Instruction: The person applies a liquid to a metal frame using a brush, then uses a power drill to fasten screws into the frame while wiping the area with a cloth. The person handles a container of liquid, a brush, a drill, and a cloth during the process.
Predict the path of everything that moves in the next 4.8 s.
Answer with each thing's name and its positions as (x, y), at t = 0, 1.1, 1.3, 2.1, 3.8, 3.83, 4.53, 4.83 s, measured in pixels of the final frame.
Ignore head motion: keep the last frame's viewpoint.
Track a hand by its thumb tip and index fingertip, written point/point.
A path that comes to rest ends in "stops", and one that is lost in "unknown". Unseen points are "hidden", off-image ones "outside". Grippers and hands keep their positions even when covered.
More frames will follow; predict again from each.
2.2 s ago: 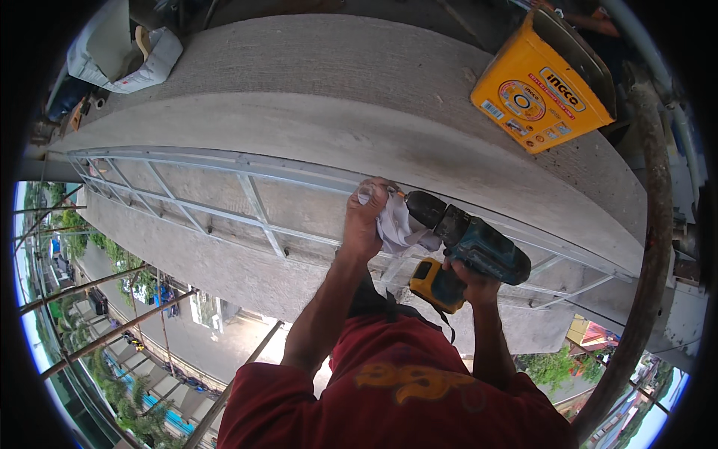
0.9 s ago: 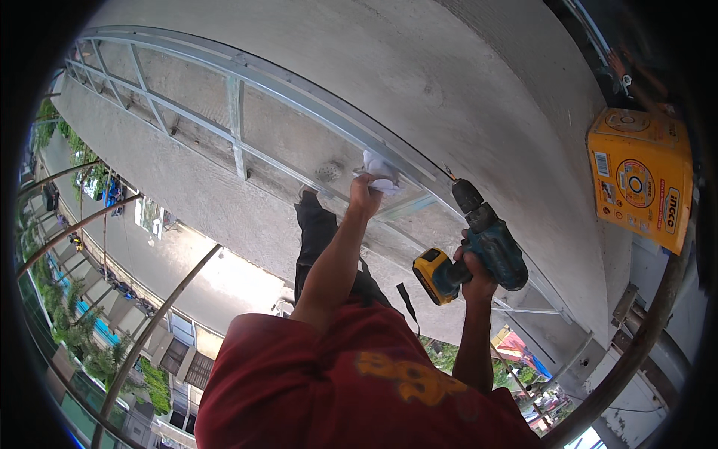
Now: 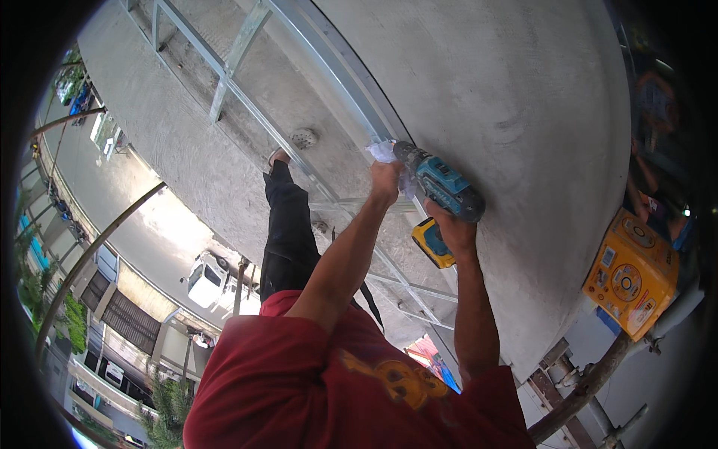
teal cordless drill with yellow battery: (442, 189) (447, 158) (447, 160) (448, 157) (445, 163) (446, 163) (441, 161) (436, 159)
white cloth: (388, 157) (399, 160) stops
left hand: (401, 162)/(400, 154) (417, 160)/(415, 152) stops
right hand: (429, 203)/(432, 192) (434, 180)/(437, 169) (435, 182)/(438, 171) (434, 179)/(436, 166) (436, 185)/(437, 168) (436, 184)/(438, 166) (435, 182)/(434, 154) (431, 179)/(430, 154)

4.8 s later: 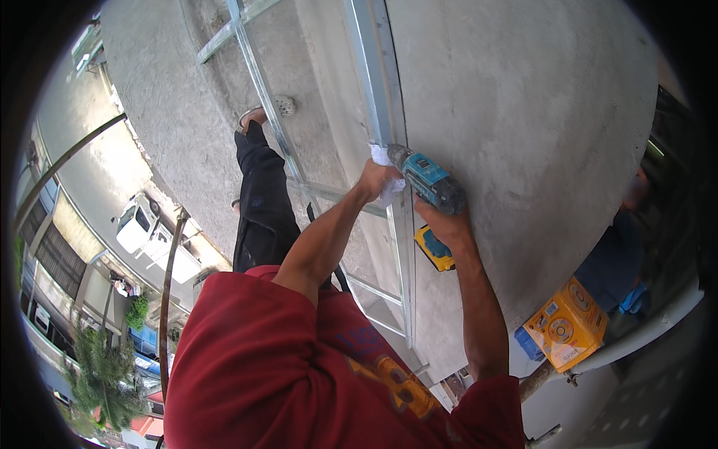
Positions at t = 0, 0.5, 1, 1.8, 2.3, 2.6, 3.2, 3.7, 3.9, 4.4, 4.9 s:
teal cordless drill with yellow battery: (431, 183) (421, 182) (443, 229) (396, 256) (393, 262) (383, 286) (388, 287) (394, 282) (395, 281) (390, 278) (383, 271)
white cloth: (385, 166) (380, 165) (305, 143) (460, 191) (650, 340) (613, 276) (622, 308) (633, 326) (636, 320) (605, 262) (607, 267)
left hand: (400, 173)/(403, 161) (396, 175)/(399, 160) (316, 158)/(316, 155) (434, 201)/(483, 184) (607, 347)/(604, 346) (578, 289)/(580, 279) (583, 310)/(581, 307) (588, 326)/(583, 334) (594, 320)/(587, 326) (565, 277)/(564, 266) (568, 278)/(567, 266)
right hand: (421, 199)/(426, 176) (418, 197)/(422, 175) (427, 251)/(433, 230) (385, 279)/(385, 272) (381, 283)/(385, 269) (375, 303)/(379, 291) (377, 304)/(385, 289) (383, 299)/(392, 284) (381, 299)/(393, 281) (377, 296)/(389, 278) (371, 290)/(385, 270)

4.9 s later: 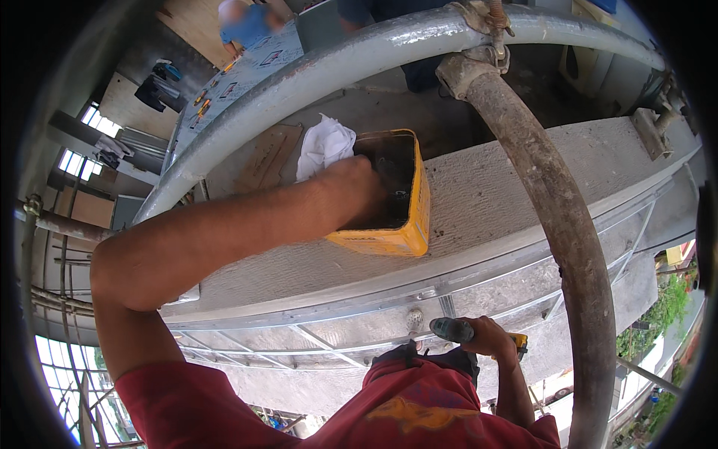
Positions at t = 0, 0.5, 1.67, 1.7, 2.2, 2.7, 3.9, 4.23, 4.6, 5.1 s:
teal cordless drill with yellow battery: (453, 330) (457, 329) (474, 333) (472, 334) (480, 332) (481, 329) (459, 337) (466, 345) (495, 361) (475, 357)
white cloth: (324, 147) (350, 189) (404, 341) (404, 341) (417, 339) (416, 330) (394, 339) (375, 342) (397, 318) (401, 310)
small metal screw: hidden (369, 210) hidden hidden (402, 299) (408, 297) (403, 296) (402, 296) (462, 314) (443, 316)
left hand: (359, 211)/(358, 206) (341, 202)/(358, 192) (372, 314)/(387, 304) (371, 312)/(387, 305) (383, 301)/(396, 294) (385, 294)/(400, 290) (369, 301)/(382, 295) (351, 327)/(367, 313) (387, 322)/(387, 314) (396, 312)/(392, 303)
right hand: (465, 344)/(458, 326) (466, 346)/(460, 325) (459, 355)/(467, 336) (458, 356)/(466, 336) (462, 351)/(471, 338) (466, 351)/(468, 338) (451, 348)/(455, 330) (444, 363)/(445, 355) (479, 372)/(481, 367) (461, 368)/(465, 354)

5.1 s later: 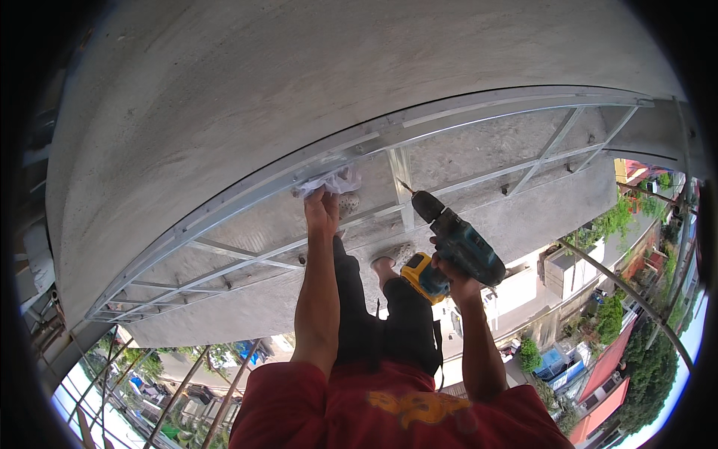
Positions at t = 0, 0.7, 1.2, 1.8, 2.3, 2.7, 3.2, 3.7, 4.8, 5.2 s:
teal cordless drill with yellow battery: (458, 244) (414, 239) (405, 241) (398, 239) (381, 236) (371, 245) (372, 244) (372, 244) (373, 234) (375, 230)
white cloth: (331, 182) (333, 172) (334, 173) (337, 171) (330, 171) (335, 169) stops
small metal screw: (399, 181) (380, 172) (373, 171) (366, 172) (355, 166) (346, 170) (349, 169) (349, 169) (354, 165) (353, 163)
left hand: (323, 186)/(316, 173) (292, 194)/(315, 147) (324, 175)/(327, 152) (346, 180)/(337, 154) (335, 175)/(331, 152) (327, 180)/(329, 159) (332, 177)/(334, 156) (334, 178)/(334, 157) (333, 177)/(341, 159) (332, 176)/(333, 153)
right hand: (440, 262)/(441, 239) (391, 251)/(397, 231) (387, 256)/(390, 239) (374, 252)/(380, 236) (361, 243)/(365, 233) (344, 253)/(357, 237) (349, 250)/(355, 240) (351, 237)/(366, 226) (368, 237)/(380, 212) (371, 234)/(383, 208)

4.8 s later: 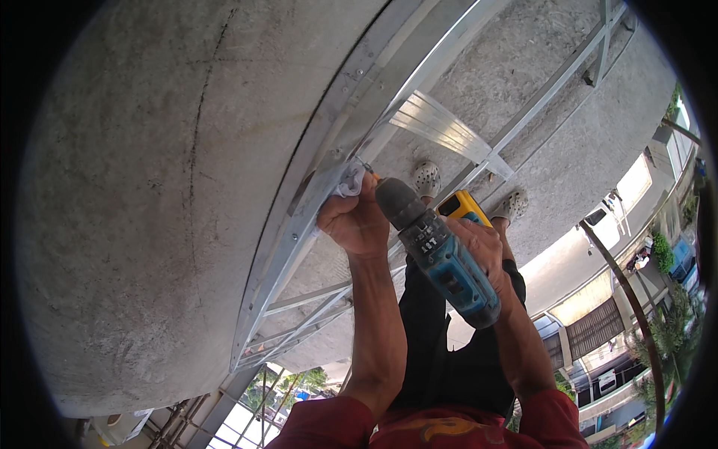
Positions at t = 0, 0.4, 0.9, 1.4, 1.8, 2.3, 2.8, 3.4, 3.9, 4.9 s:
teal cordless drill with yellow battery: (442, 255) (443, 248) (488, 273) (467, 246) (456, 250) (442, 262) (468, 242) (509, 274) (588, 284) hidden
white cloth: (350, 180) (351, 183) (352, 184) (356, 176) (359, 172) (366, 165) (366, 175) (382, 171) (384, 164) hidden
left hand: (348, 202)/(342, 172) (349, 199)/(331, 167) (359, 195)/(326, 179) (362, 186)/(332, 165) (362, 183)/(339, 161) (369, 182)/(345, 153) (370, 177)/(355, 157) (379, 150)/(391, 141) (382, 139)/(377, 132) unknown
right hand: (438, 260)/(440, 217) (440, 253)/(440, 209) (477, 277)/(491, 249) (442, 271)/(466, 219) (430, 272)/(458, 221) (421, 273)/(441, 220) (446, 267)/(450, 228) (489, 300)/(513, 240) (571, 305)/(591, 259) unknown

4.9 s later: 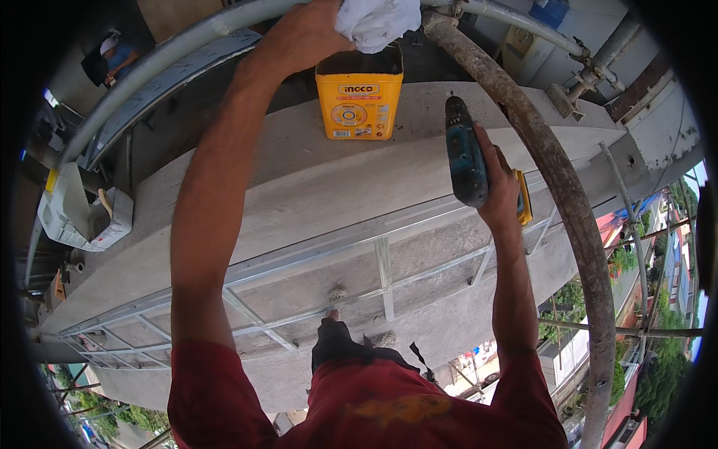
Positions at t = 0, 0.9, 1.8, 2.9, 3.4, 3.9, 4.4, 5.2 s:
teal cordless drill with yellow battery: (469, 159) (515, 143) (510, 151) (535, 110) hidden hidden hidden (345, 310)
white cloth: (377, 20) (236, 176) (236, 176) (247, 183) (240, 170) (243, 169) (241, 165) (207, 190)
left hand: (356, 43)/(351, 14) (351, 277)/(357, 258) (342, 284)/(352, 279) (244, 203)/(244, 162) (271, 195)/(262, 154) (281, 173)/(265, 142) (275, 152)/(257, 130) (274, 420)/(270, 416)
right hand: (470, 169)/(481, 124) (491, 106)/(499, 92) (488, 108)/(505, 100) (521, 114)/(542, 95) (517, 98)/(528, 81) (427, 111)/(440, 89) (433, 292)/(439, 278) (349, 319)/(350, 312)

